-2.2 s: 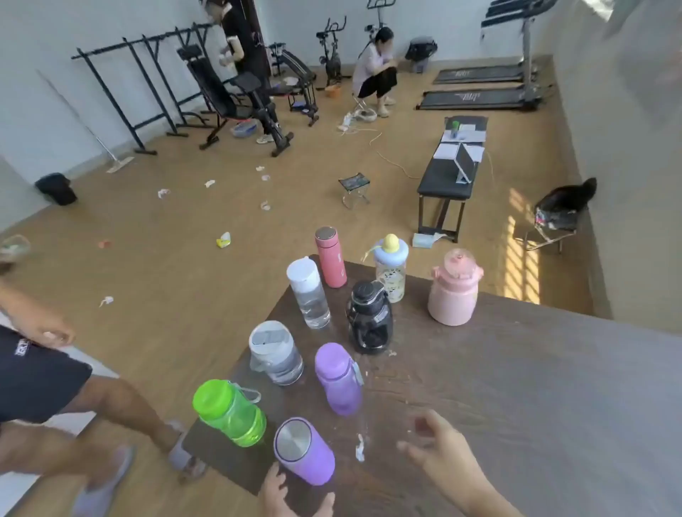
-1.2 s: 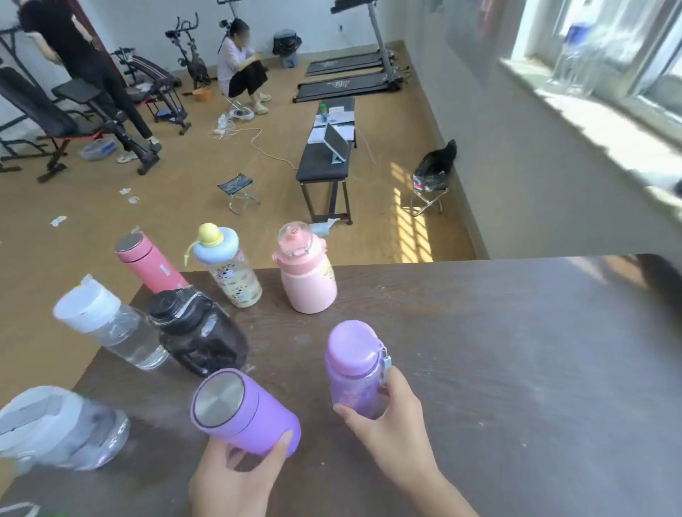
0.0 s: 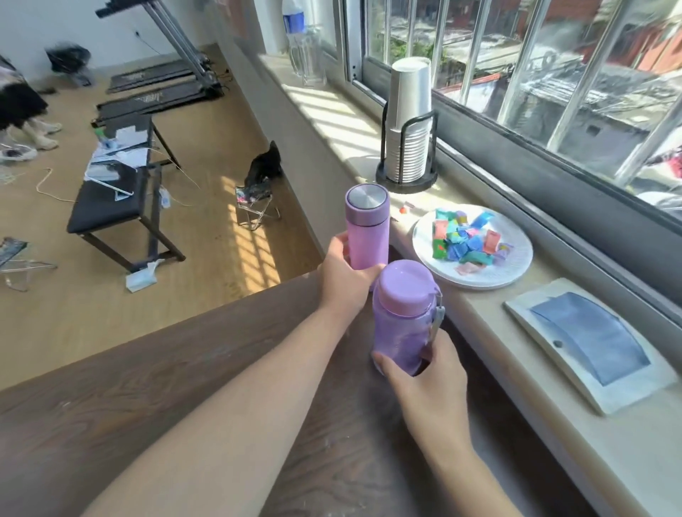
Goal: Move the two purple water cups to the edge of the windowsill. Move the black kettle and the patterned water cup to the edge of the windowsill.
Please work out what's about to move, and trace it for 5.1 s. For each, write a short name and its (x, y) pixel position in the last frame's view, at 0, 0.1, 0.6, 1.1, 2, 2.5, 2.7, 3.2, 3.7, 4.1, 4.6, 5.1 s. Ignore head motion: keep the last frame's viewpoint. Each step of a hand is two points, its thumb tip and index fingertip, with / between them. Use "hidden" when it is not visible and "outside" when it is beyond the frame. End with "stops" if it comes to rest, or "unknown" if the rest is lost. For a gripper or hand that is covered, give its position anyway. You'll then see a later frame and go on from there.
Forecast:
black kettle bottle: outside outside outside outside outside outside outside (72, 484) (453, 418) (496, 409) (492, 421) (518, 435)
patterned cup with blue and yellow lid: outside outside outside outside outside outside outside (224, 500) outside outside outside outside
left hand: (384, 268)/(357, 242) (384, 266)/(359, 239) (286, 342)/(270, 323) outside outside outside outside outside outside/(446, 459) outside/(485, 416) outside/(457, 431) outside
right hand: (378, 360)/(405, 329) (378, 360)/(405, 330) (371, 416)/(394, 406) outside outside outside outside outside outside outside outside outside

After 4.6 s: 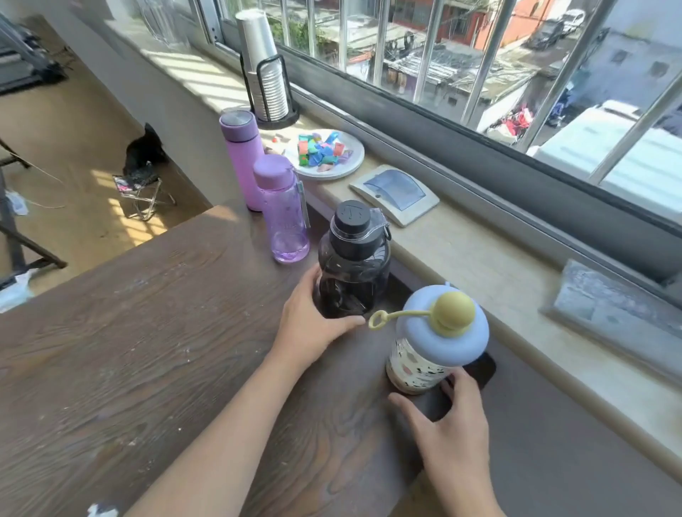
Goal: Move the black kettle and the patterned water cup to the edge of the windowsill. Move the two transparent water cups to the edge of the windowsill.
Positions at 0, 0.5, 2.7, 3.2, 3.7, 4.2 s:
clear cup with grey flip lid: hidden hidden outside (147, 223) (183, 186) (192, 195)
clear cup with white lid: hidden hidden outside (229, 298) (221, 246) (235, 246)
left hand: (367, 321)/(331, 269) (108, 426)/(90, 411) outside (184, 255)/(150, 250) (191, 231)/(172, 211) (102, 411)/(91, 393)
right hand: (390, 403)/(430, 360) (173, 473)/(179, 433) outside (196, 348)/(222, 301) (196, 285)/(223, 247) (207, 343)/(234, 297)

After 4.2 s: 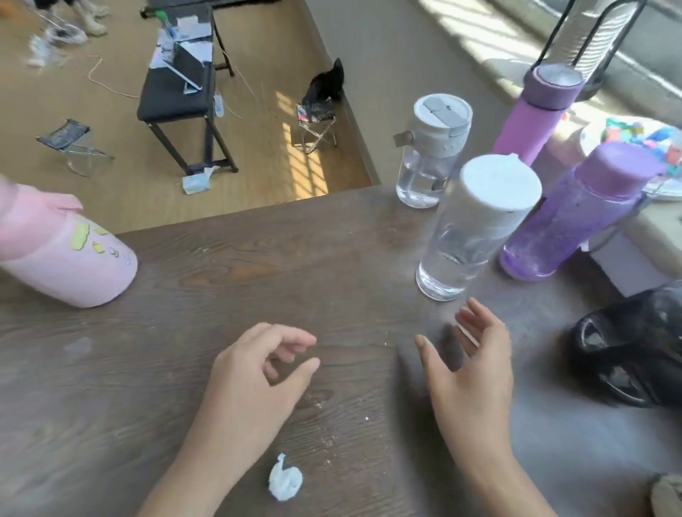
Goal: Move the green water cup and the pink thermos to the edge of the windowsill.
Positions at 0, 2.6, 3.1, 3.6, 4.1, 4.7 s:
green water bottle: hidden hidden outside (408, 320) (523, 324) (524, 357)
pink thermos with steel top: hidden hidden (61, 390) (530, 471) outside outside

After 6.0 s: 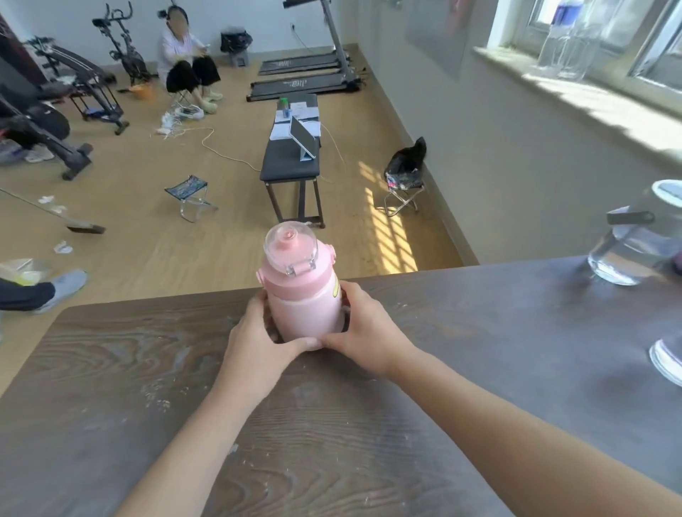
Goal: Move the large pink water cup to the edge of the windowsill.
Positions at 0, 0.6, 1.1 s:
large pink water jug: (300, 286) (451, 253) (535, 250)
left hand: (321, 345)/(285, 297) (474, 309)/(434, 262) (541, 298)/(514, 248)
right hand: (310, 342)/(331, 287) (472, 300)/(480, 266) (544, 293)/(562, 263)

